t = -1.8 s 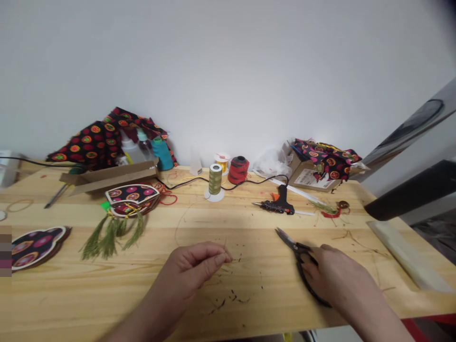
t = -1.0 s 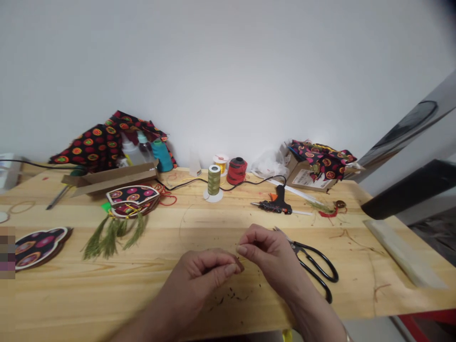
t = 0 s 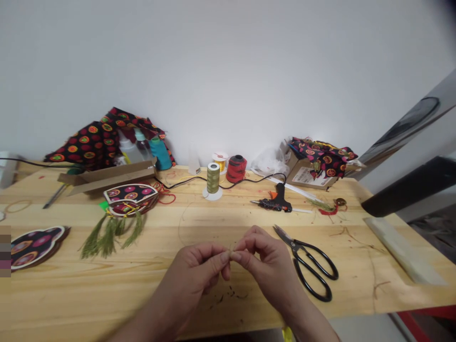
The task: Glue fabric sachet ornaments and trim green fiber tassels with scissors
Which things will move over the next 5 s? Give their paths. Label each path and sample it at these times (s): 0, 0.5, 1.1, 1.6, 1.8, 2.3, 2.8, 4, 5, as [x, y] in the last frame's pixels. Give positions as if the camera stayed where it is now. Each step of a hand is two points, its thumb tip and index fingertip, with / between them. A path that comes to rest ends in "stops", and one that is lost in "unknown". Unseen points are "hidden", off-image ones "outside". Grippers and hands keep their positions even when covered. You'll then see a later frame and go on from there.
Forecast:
green thread strand: [231, 252] [233, 259] [235, 259] [238, 253] [240, 252] [246, 246] [233, 259] [230, 267] [216, 272]
left hand: [234, 250]/[229, 276] [238, 259]/[231, 284] [241, 259]/[235, 285] [238, 253]/[240, 268] [239, 257]/[239, 270] [232, 256]/[233, 272] [230, 258]/[232, 276] [236, 261]/[246, 293] [216, 248]/[221, 254]
right hand: [231, 252]/[236, 257] [231, 264]/[230, 255] [234, 262]/[238, 263] [239, 246]/[243, 253] [243, 243]/[249, 252] [259, 230]/[261, 238] [239, 264]/[227, 240] [241, 267]/[235, 283] [229, 302]/[228, 319]

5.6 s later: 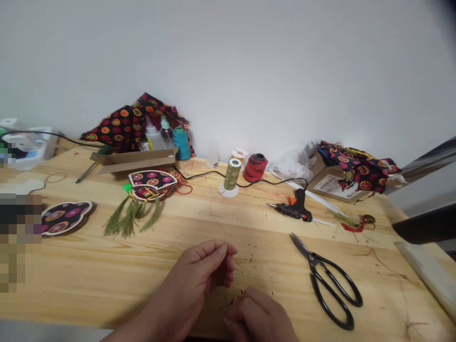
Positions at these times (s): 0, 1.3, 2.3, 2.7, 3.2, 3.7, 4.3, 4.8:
black-handled scissors: [322, 271] [285, 275] [255, 290] [255, 290] [259, 303] [293, 282] [318, 276] [318, 276]
green thread strand: [227, 271] [218, 250] [222, 258] [222, 258] [210, 251] [204, 244] [230, 258] [234, 267]
left hand: [233, 245]/[237, 254] [222, 257]/[225, 270] [224, 263]/[223, 288] [224, 264]/[218, 290] [216, 253]/[216, 270] [210, 248]/[211, 257] [233, 259]/[235, 283] [239, 268]/[239, 297]
right hand: [235, 313]/[233, 329] [283, 290]/[281, 279] [240, 314]/[259, 315] [239, 321]/[254, 324] [252, 331]/outside [304, 293]/[301, 289] [262, 264]/[257, 255] [236, 263]/[240, 278]

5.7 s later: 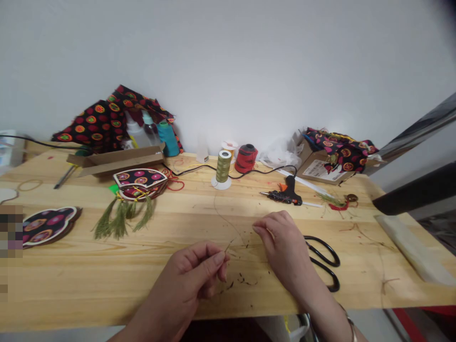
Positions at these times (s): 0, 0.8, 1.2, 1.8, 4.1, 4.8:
green thread spool: [223, 168] [223, 168] [223, 168] [220, 168] [245, 175] [245, 175]
green thread strand: [241, 234] [228, 230] [225, 207] hidden [213, 233] [229, 236]
left hand: [229, 251]/[226, 270] [219, 249]/[217, 268] [215, 247]/[211, 265] [212, 248]/[207, 264] [217, 234]/[223, 240] [233, 235]/[237, 238]
right hand: [254, 228]/[250, 234] [242, 244]/[245, 249] [230, 195]/[231, 203] [211, 160]/[225, 160] unknown

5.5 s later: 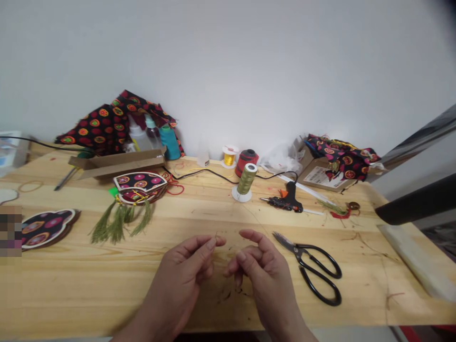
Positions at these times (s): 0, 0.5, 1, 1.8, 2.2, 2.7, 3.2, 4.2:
green thread strand: [232, 251] [230, 251] [230, 252] [229, 255] [236, 251] [232, 255] [233, 256] [235, 260]
left hand: [220, 240]/[225, 242] [232, 250]/[236, 245] [233, 252]/[237, 249] [229, 247]/[232, 251] [229, 248]/[233, 249] [232, 250]/[234, 249] [232, 254]/[236, 254] [238, 259]/[242, 264]
right hand: [235, 248]/[239, 236] [233, 251]/[239, 236] [230, 253]/[236, 242] [230, 261]/[230, 263] [240, 251]/[240, 262] [230, 258]/[229, 269] [229, 258]/[230, 270] [231, 263]/[235, 274]

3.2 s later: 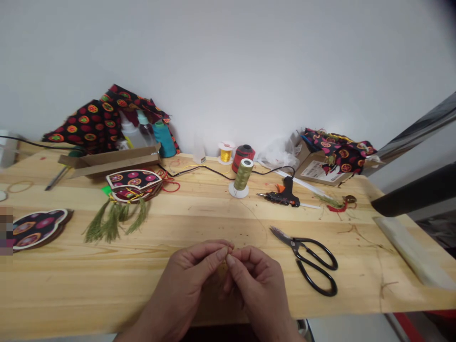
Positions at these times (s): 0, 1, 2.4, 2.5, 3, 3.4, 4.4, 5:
green thread strand: [229, 252] [230, 255] [232, 257] [233, 258] [236, 258] [237, 260] [240, 265] [253, 263]
left hand: [228, 250]/[231, 249] [233, 254]/[238, 259] [234, 254]/[238, 264] [234, 255]/[239, 266] [235, 260]/[238, 275] [235, 260]/[235, 280] [238, 271]/[241, 290] [232, 265]/[241, 275]
right hand: [225, 254]/[226, 265] [226, 258]/[231, 269] [236, 257]/[234, 259] [237, 256]/[236, 264] [241, 254]/[241, 266] [236, 259]/[232, 253] [239, 263]/[245, 269] [291, 240]/[294, 258]

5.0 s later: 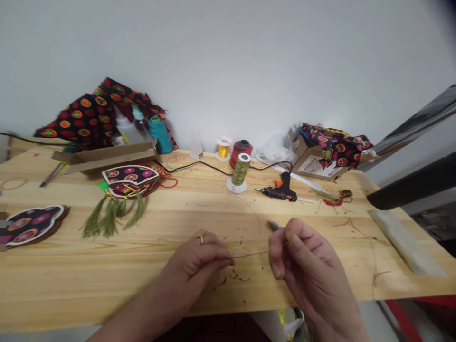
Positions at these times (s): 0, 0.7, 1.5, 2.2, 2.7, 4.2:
green thread strand: [249, 255] [238, 248] [236, 282] [222, 292] [222, 261] [240, 253]
left hand: [229, 257]/[238, 267] [207, 247]/[207, 253] [235, 261]/[241, 283] [228, 253]/[235, 263] [223, 254]/[228, 262] [229, 256]/[230, 270]
right hand: [286, 231]/[289, 248] [277, 250]/[279, 267] outside unknown

